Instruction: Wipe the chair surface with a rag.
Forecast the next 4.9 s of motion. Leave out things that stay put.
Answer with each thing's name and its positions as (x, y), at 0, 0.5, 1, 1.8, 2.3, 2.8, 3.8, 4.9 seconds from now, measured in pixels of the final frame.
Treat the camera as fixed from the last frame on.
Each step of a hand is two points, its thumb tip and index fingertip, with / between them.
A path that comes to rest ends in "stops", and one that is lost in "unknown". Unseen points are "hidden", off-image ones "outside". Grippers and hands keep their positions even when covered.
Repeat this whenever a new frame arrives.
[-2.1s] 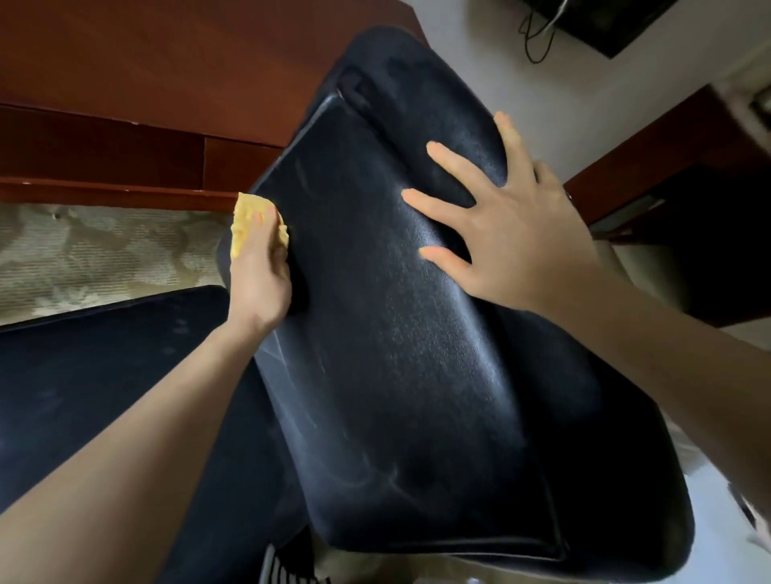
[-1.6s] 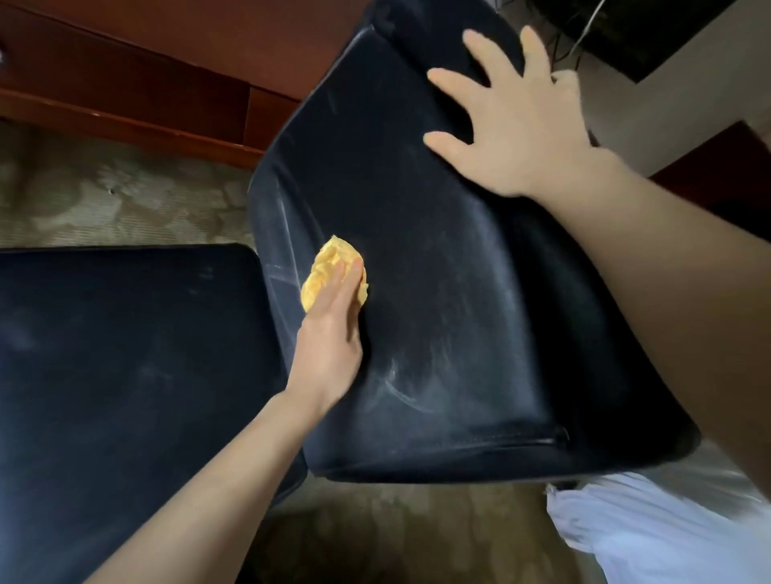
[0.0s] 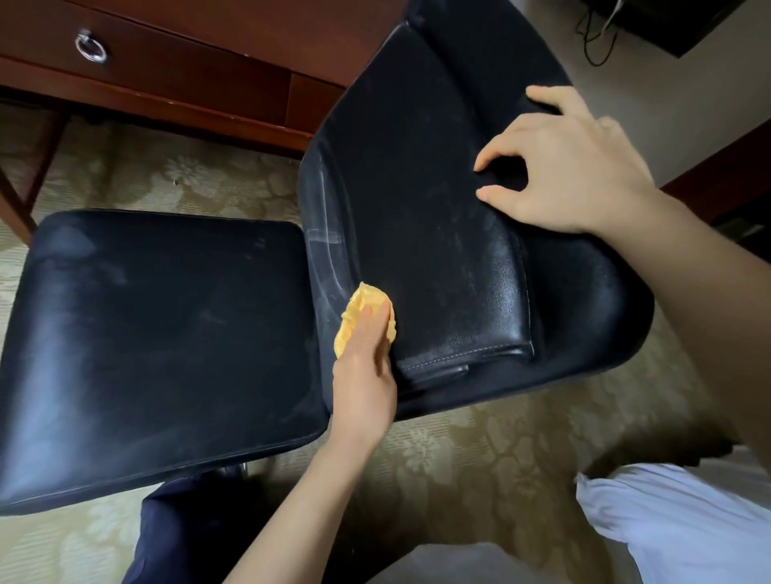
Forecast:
yellow rag: (365, 317) (477, 278) (392, 317) (333, 215) (319, 152) (306, 95) (336, 142) (300, 216)
left hand: (379, 344)/(389, 296) (496, 344)/(531, 257) (410, 362)/(407, 305) (345, 225)/(342, 200) unknown
right hand: (479, 183)/(475, 163) (477, 184)/(476, 161) (481, 185)/(479, 159) (474, 183)/(478, 142) (461, 163)/(460, 108) (362, 50)/(366, 12) (364, 81)/(353, 35) (357, 75)/(359, 53)

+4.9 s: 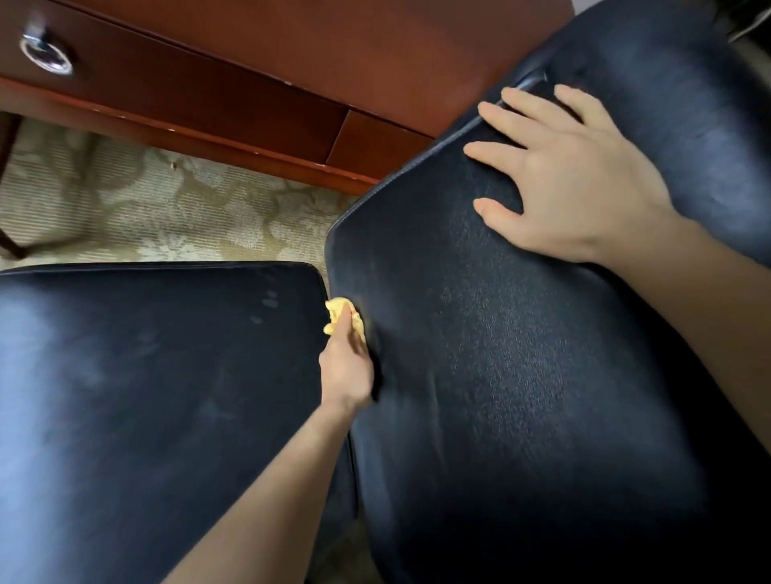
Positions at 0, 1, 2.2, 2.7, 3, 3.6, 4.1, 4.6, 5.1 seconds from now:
yellow rag: (343, 318) (390, 259) (349, 353) (373, 501) outside outside (505, 501) (354, 483) (495, 582)
left hand: (352, 337)/(350, 300) (409, 277)/(399, 231) (342, 339)/(342, 313) (370, 505)/(374, 467) outside/(376, 561) outside outside/(282, 508) outside/(284, 495) (276, 562)/(287, 495)
right hand: (480, 195)/(478, 139) (471, 205)/(469, 155) (467, 213)/(470, 160) (364, 430)/(347, 399) outside outside (481, 532)/(478, 492) (355, 527)/(352, 511) outside

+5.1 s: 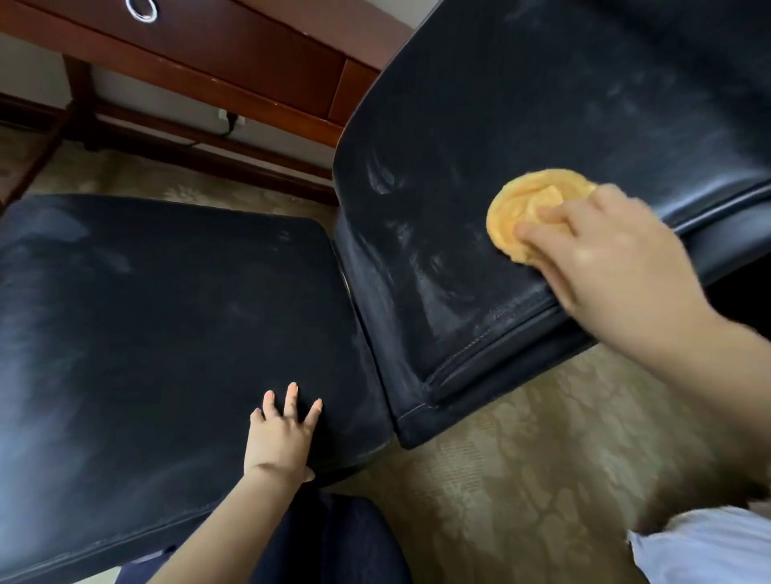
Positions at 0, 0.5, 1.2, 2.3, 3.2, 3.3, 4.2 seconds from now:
yellow rag: (536, 213) (444, 178) (445, 219) (415, 290) (401, 169) (375, 172) (392, 324)
left hand: (314, 466)/(319, 389) (314, 466)/(319, 388) (434, 358)/(373, 295) (439, 363)/(391, 314) (446, 373)/(379, 307) (449, 379)/(380, 305) (407, 376)/(334, 329)
right hand: (561, 253)/(547, 241) (459, 203)/(449, 214) (471, 235)/(449, 239) (426, 300)/(421, 307) (410, 183)/(402, 184) (391, 184)/(384, 192) (403, 331)/(402, 339)

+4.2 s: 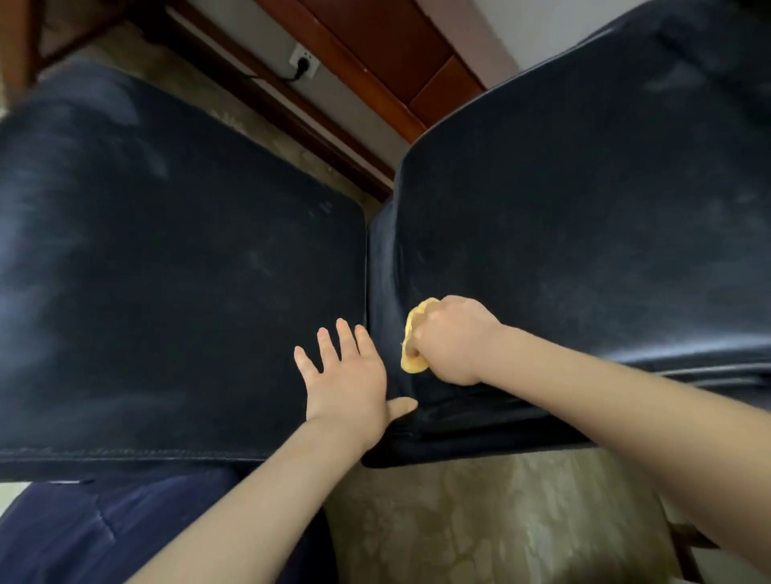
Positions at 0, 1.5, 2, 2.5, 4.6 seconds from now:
yellow rag: (416, 335) (452, 153) (419, 222) (390, 284) (377, 345)
left hand: (414, 394)/(355, 317) (409, 326)/(363, 248) (359, 266)/(334, 223) (375, 335)/(349, 264) (309, 324)/(307, 290)
right hand: (426, 347)/(419, 354) (467, 175)/(455, 180) unknown

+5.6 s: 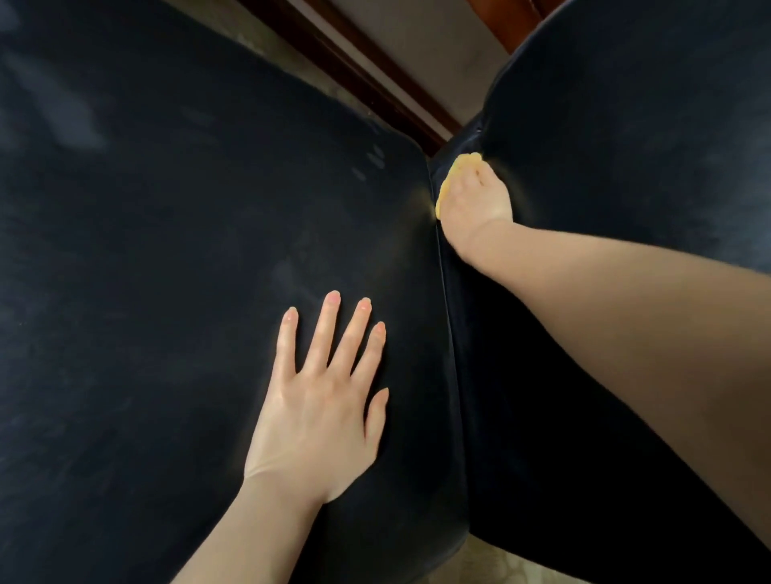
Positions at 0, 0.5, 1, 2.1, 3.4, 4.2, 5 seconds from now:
yellow rag: (457, 177) (460, 275) (496, 448) hidden hidden hidden hidden
black leather office chair: (512, 295) (512, 295) (512, 295) (512, 295) (512, 295) (512, 295) (667, 363)
left hand: (378, 392)/(367, 330) (377, 387)/(364, 327) (389, 388)/(380, 316) unknown
right hand: (461, 216)/(452, 174) (461, 335)/(454, 310) (510, 530)/(475, 465) unknown

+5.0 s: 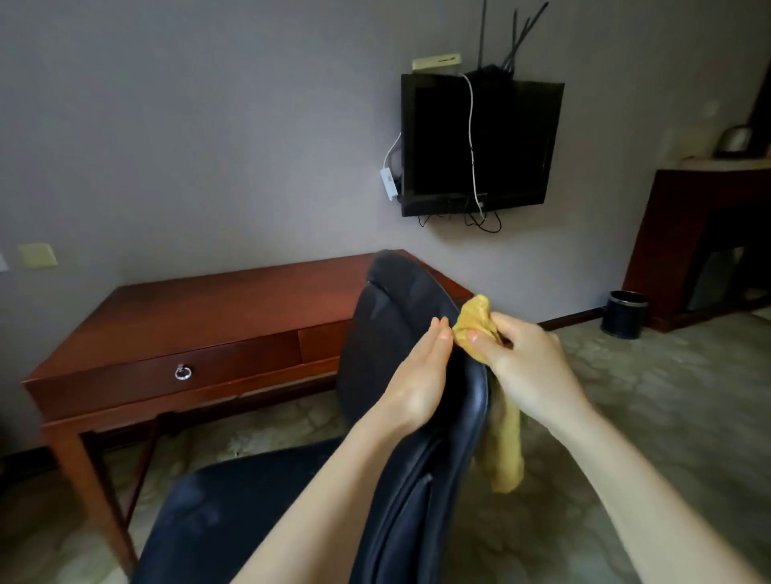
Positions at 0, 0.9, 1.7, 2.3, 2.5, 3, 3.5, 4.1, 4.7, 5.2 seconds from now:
yellow rag: (496, 385) outside outside outside outside outside (461, 487) (401, 506) (466, 468) (335, 517)
black leather office chair: (367, 464) outside outside outside stops
left hand: (444, 330)/(444, 320) outside/(219, 507) outside outside outside outside (159, 554)/(189, 506) (140, 531)/(162, 538) (140, 553)/(178, 541) outside
right hand: (467, 331)/(467, 349) (610, 537)/(552, 527) (426, 527)/(370, 472) outside outside outside (512, 460)/(500, 435) (336, 478)/(342, 444) (466, 428)/(443, 417) (191, 495)/(203, 484)

